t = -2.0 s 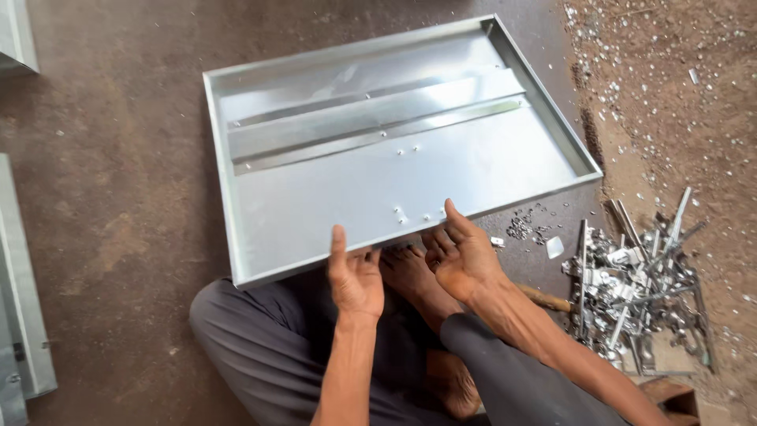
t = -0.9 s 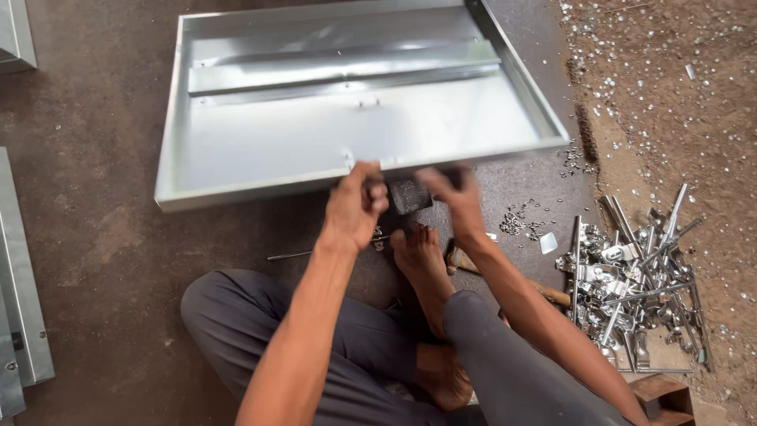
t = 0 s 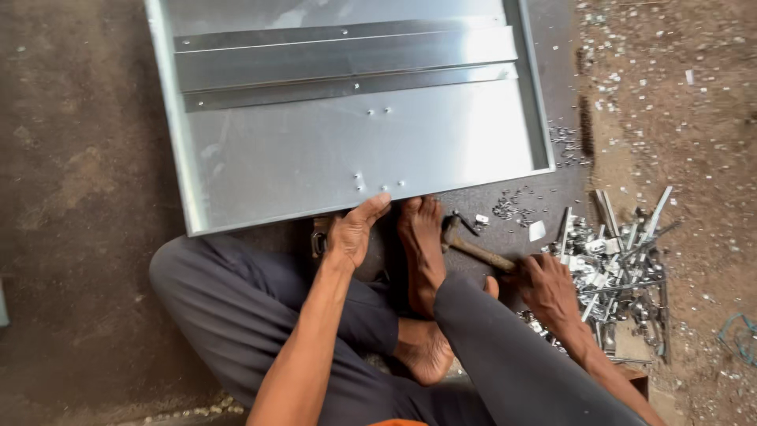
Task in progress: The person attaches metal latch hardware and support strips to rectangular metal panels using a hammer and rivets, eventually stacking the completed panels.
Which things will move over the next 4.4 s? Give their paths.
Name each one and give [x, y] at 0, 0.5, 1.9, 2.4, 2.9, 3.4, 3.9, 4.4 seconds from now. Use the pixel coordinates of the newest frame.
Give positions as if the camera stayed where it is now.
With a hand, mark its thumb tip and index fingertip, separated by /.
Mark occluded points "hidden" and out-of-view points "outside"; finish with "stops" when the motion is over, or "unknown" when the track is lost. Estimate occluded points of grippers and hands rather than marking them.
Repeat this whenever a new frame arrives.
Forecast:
rectangular metal panel with support strip: [352, 85] [352, 89] [374, 100] [382, 50] [395, 51] [397, 46] [392, 56] [406, 62]
wooden-handled hammer: [487, 257] [459, 222] [519, 132] [552, 74] [507, 168] [494, 173] [590, 264] [550, 267]
left hand: [385, 199]/[380, 187] [382, 199]/[373, 186] [345, 192]/[354, 192] [407, 158]/[401, 165] [388, 170]/[368, 147] [385, 169]/[358, 140] [382, 177]/[356, 150] [491, 216]/[486, 203]
right hand: [519, 279]/[521, 258] [487, 262]/[479, 268] [477, 199]/[496, 205] [483, 150]/[501, 150] [495, 239]/[490, 231] [466, 216]/[465, 214] [392, 201]/[396, 193] [550, 305]/[564, 309]

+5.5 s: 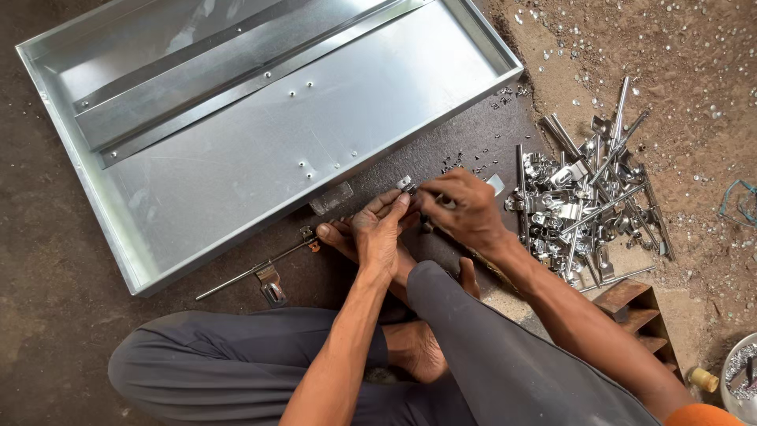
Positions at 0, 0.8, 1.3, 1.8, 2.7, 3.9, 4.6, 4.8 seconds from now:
rectangular metal panel with support strip: [267, 89] [267, 89] [273, 27] [276, 62] [280, 112] [264, 118] [274, 113] [284, 110]
wooden-handled hammer: hidden hidden hidden hidden hidden [427, 244] [366, 222] [355, 218]
small metal latch bracket: [407, 186] [390, 200] [316, 136] outside hidden hidden hidden hidden
left hand: [403, 198]/[402, 192] [376, 203]/[377, 194] [205, 119]/[202, 80] unknown
right hand: [425, 194]/[425, 185] [395, 204]/[390, 183] [330, 150]/[329, 129] outside [334, 184]/[329, 187] [476, 252]/[485, 230] [446, 252]/[444, 249] [423, 243]/[427, 247]

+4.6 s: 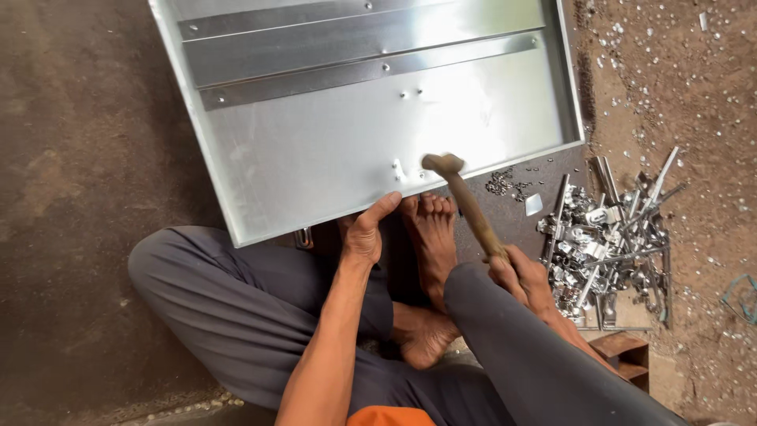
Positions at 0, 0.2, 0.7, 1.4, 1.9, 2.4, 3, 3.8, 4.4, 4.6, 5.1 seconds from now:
rectangular metal panel with support strip: [373, 65] [384, 66] [393, 56] [389, 65] [436, 36] [429, 23] [416, 44] [408, 19] [407, 21] [419, 30] outside
wooden-handled hammer: [470, 209] [470, 202] [606, 144] [518, 252] [546, 218] [524, 227] [509, 233] [474, 184] [656, 282] [510, 214] [537, 227]
left hand: [396, 199]/[380, 180] [393, 198]/[377, 178] [391, 196]/[375, 174] [394, 187]/[389, 173] [414, 116]/[425, 120] [387, 130]/[383, 136] [257, 105]/[213, 104] [300, 136]/[268, 131] [301, 144]/[266, 139] [302, 146]/[264, 142] [339, 161]/[379, 90]
right hand: [499, 261]/[492, 257] [482, 246]/[478, 249] [444, 225]/[441, 211] [505, 279]/[515, 279] [422, 154]/[441, 124] [420, 173]/[435, 141] [487, 225]/[502, 198] [468, 224]/[473, 219] [404, 199]/[401, 188] [409, 198]/[407, 189] [428, 191]/[427, 194]

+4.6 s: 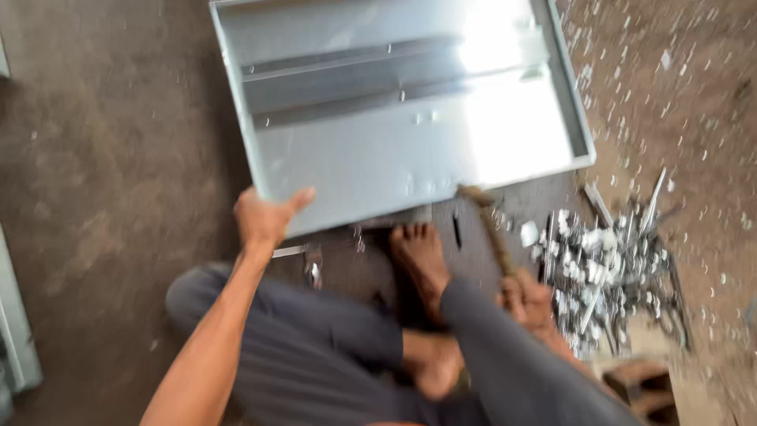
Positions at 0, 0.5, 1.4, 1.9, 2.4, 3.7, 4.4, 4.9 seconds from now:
rectangular metal panel with support strip: [400, 95] [426, 70] [426, 87] [423, 138] [406, 121] stops
wooden-handled hammer: [497, 243] [521, 252] [524, 258] stops
sliding latch bolt with hasp: [310, 252] [310, 252] [286, 241] [277, 237] [259, 214] [391, 136] [365, 134] [371, 131]
small metal latch bracket: hidden hidden [278, 25] [330, 122] [322, 117] stops
left hand: [306, 194]/[274, 193] [337, 204]/[365, 146] [298, 189]/[315, 171] [322, 216]/[324, 207] [300, 177]/[298, 165] [438, 123]/[439, 127] [385, 120]/[379, 115] [384, 119]/[378, 112]
right hand: [405, 234]/[401, 226] [419, 226]/[419, 229] [585, 231]/[568, 221] [500, 246]/[489, 257] [558, 148]/[560, 144] [495, 92]/[494, 96] [385, 106]/[386, 106] [387, 99]/[386, 97]

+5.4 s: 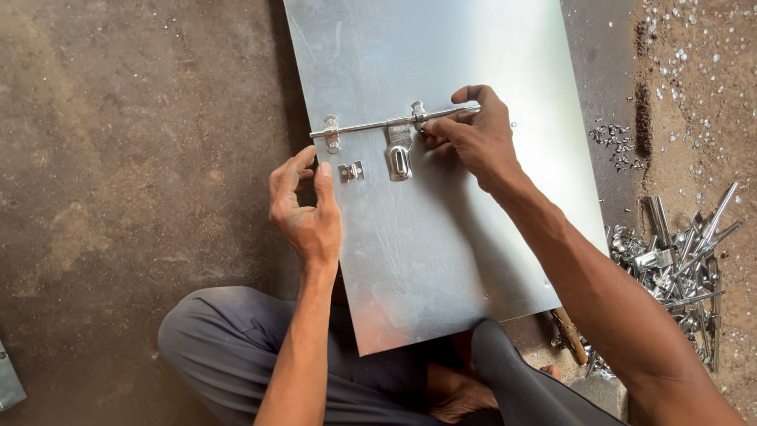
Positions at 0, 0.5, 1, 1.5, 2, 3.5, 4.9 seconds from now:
rectangular metal panel with support strip: [450, 130] [451, 130] [510, 130] [730, 108] [458, 115] [406, 128] [398, 127]
wooden-handled hammer: [567, 331] [567, 331] [567, 331] [567, 331] [567, 331] [547, 293] [539, 226]
sliding latch bolt with hasp: [396, 124] [378, 145] [483, 134] [543, 268] [585, 360] [485, 316] [493, 313]
small metal latch bracket: [332, 134] [333, 136] [409, 97] hidden hidden hidden hidden
left hand: [326, 164]/[311, 149] [339, 183]/[322, 160] [436, 242]/[420, 132] [591, 288]/[725, 304] [427, 244]/[434, 227] [374, 192]/[398, 180] [381, 184]/[402, 169]
right hand: [437, 123]/[452, 97] [435, 129]/[455, 100] [518, 101]/[514, 64] [646, 161]/[616, 134] [537, 183]/[483, 165] [533, 308]/[556, 295] [536, 261]/[528, 282]

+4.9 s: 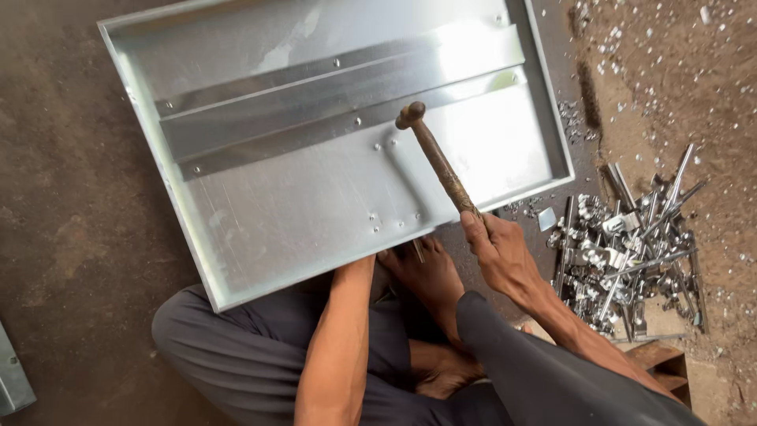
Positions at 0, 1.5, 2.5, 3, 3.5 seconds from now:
rectangular metal panel with support strip: [343, 130] [377, 109] [386, 112] [384, 110] [384, 79]
wooden-handled hammer: [445, 172] [546, 111] [471, 166] [690, 252] [482, 264]
sliding latch bolt with hasp: [418, 251] [440, 227] [482, 253] stops
left hand: [336, 182]/[354, 167] [375, 194]/[391, 181] [396, 233]/[430, 163] [391, 219]/[427, 161] [391, 192]/[403, 171]
right hand: [474, 218]/[477, 243] [518, 180]/[535, 177] [494, 217]/[490, 244] [568, 254]/[538, 244] [497, 289]/[492, 296]

